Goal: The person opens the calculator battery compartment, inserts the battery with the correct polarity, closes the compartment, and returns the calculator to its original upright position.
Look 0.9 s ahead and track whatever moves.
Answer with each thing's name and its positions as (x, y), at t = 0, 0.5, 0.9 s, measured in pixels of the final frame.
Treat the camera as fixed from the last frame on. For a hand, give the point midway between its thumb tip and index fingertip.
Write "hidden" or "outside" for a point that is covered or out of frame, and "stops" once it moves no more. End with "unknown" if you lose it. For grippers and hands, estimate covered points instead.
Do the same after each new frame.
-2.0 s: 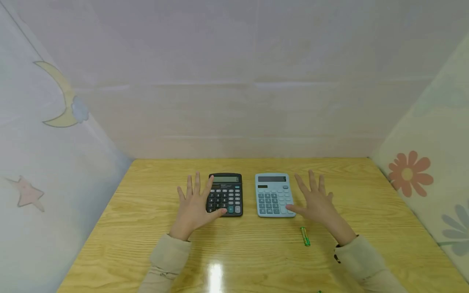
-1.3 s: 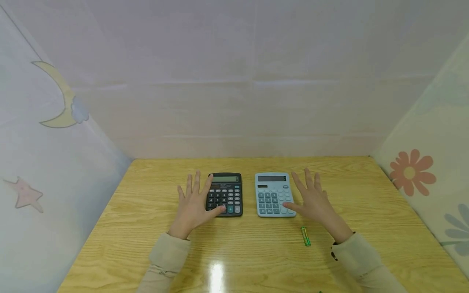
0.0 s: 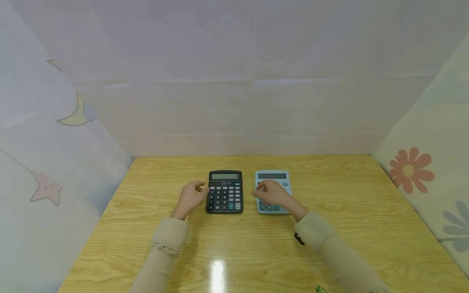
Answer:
right hand: (259, 192) (251, 191) (248, 190)

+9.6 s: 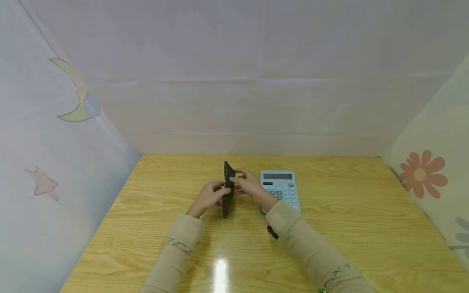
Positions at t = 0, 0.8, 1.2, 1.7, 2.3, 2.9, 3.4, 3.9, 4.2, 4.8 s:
left hand: (233, 187) (231, 186) (230, 186) (228, 186) (227, 186) (226, 186) (223, 187) (219, 189) stops
right hand: (236, 174) (238, 178) (238, 181) (236, 185) (236, 185) (238, 186) stops

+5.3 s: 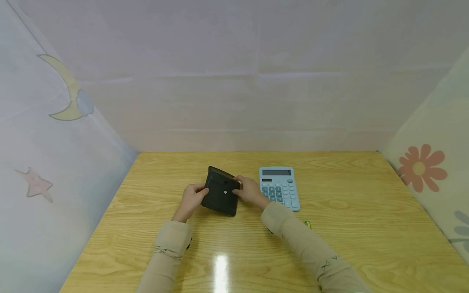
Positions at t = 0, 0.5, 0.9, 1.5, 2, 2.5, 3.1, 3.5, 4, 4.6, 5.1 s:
left hand: (213, 188) (213, 189) (211, 190) (211, 195) (213, 200) (213, 202) stops
right hand: (238, 185) (239, 184) (238, 184) (237, 184) (237, 185) (236, 185) (233, 182) (227, 184) stops

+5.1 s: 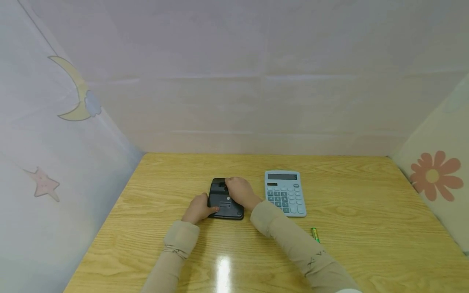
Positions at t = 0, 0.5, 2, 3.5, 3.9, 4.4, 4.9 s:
black battery cover: (224, 184) (224, 183) (227, 185) (233, 202) (234, 208) (236, 217) (235, 229)
right hand: (232, 186) (232, 184) (234, 181) (238, 199) (240, 206) (241, 216) (240, 227)

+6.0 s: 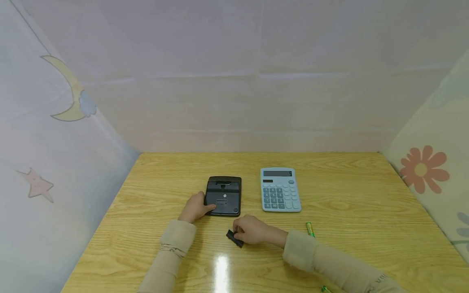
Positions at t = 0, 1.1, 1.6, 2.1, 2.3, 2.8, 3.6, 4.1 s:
right hand: (238, 237) (239, 236) (244, 234) (254, 231) (259, 230) (273, 228) (290, 230) (295, 232)

